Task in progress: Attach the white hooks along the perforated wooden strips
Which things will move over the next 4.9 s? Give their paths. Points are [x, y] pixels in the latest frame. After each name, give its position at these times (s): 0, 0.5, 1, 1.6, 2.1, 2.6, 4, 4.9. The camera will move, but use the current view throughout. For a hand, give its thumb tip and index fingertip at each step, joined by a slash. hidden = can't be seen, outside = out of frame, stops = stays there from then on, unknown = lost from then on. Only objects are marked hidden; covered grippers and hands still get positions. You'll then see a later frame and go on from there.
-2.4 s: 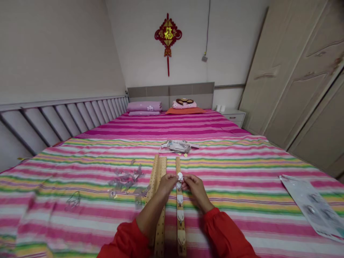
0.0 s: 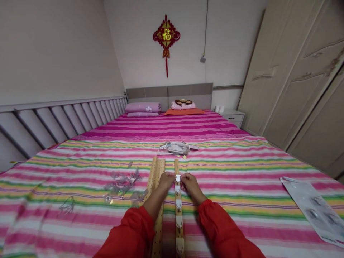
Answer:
left hand: [177, 177]/[176, 177] [175, 177]/[175, 178] [175, 178]/[175, 178] [174, 179]/[175, 177] [165, 175]/[165, 175] [136, 182]/[135, 181] unknown

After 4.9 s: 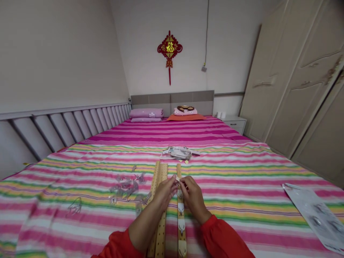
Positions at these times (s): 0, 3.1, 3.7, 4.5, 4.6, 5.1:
clear adhesive hook: hidden hidden [138, 211] [137, 212] [136, 212] [158, 220]
right hand: [181, 182]/[178, 183] [185, 184]/[183, 192] [187, 200]/[186, 207] unknown

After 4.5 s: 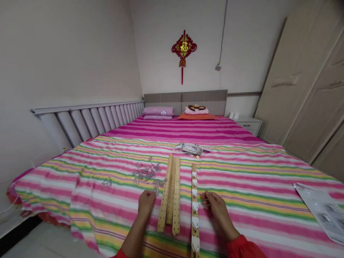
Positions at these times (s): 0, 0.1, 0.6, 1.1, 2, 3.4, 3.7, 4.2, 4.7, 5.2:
clear adhesive hook: [156, 191] [155, 191] [177, 193] [190, 193] [197, 181] [194, 167] stops
left hand: [154, 193]/[153, 196] [153, 192]/[153, 195] [167, 196]/[173, 192] [182, 197]/[185, 195] [196, 179]/[194, 180] [193, 167]/[192, 169] [192, 169]/[192, 168] [195, 170]/[196, 166] [195, 168]/[196, 165] [188, 167]/[188, 165]

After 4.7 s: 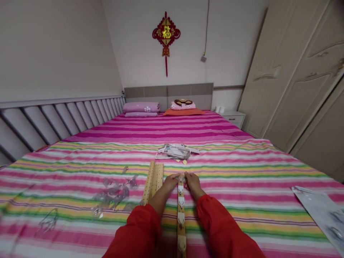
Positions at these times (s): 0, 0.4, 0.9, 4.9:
clear adhesive hook: [182, 176] [247, 176] stops
left hand: [182, 179]/[182, 173] [171, 182]/[171, 178] [128, 225]/[130, 219] [128, 227]/[130, 225]
right hand: [184, 171]/[185, 178] [191, 194]/[192, 198] outside unknown

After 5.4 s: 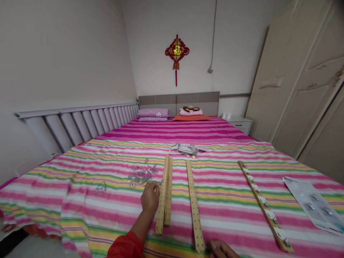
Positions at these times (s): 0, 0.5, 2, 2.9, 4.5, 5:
clear adhesive hook: [156, 186] [152, 184] [198, 227] [201, 227] [189, 161] [189, 161]
left hand: [157, 187]/[158, 187] [152, 183]/[150, 185] [187, 228]/[191, 234] [197, 222]/[193, 223] unknown

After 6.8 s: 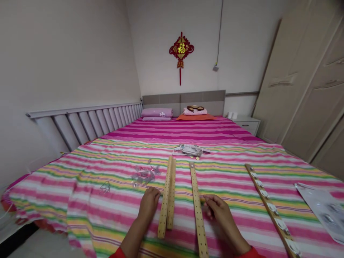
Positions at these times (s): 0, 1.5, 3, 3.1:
clear adhesive hook: hidden [193, 206] [198, 188] [199, 188]
left hand: [158, 194]/[161, 197] [191, 205]/[192, 206] [200, 189]/[193, 187] [199, 185]/[193, 184]
right hand: [204, 195]/[203, 197] [201, 201]/[196, 210] [201, 185]/[202, 190] [201, 183]/[202, 187]

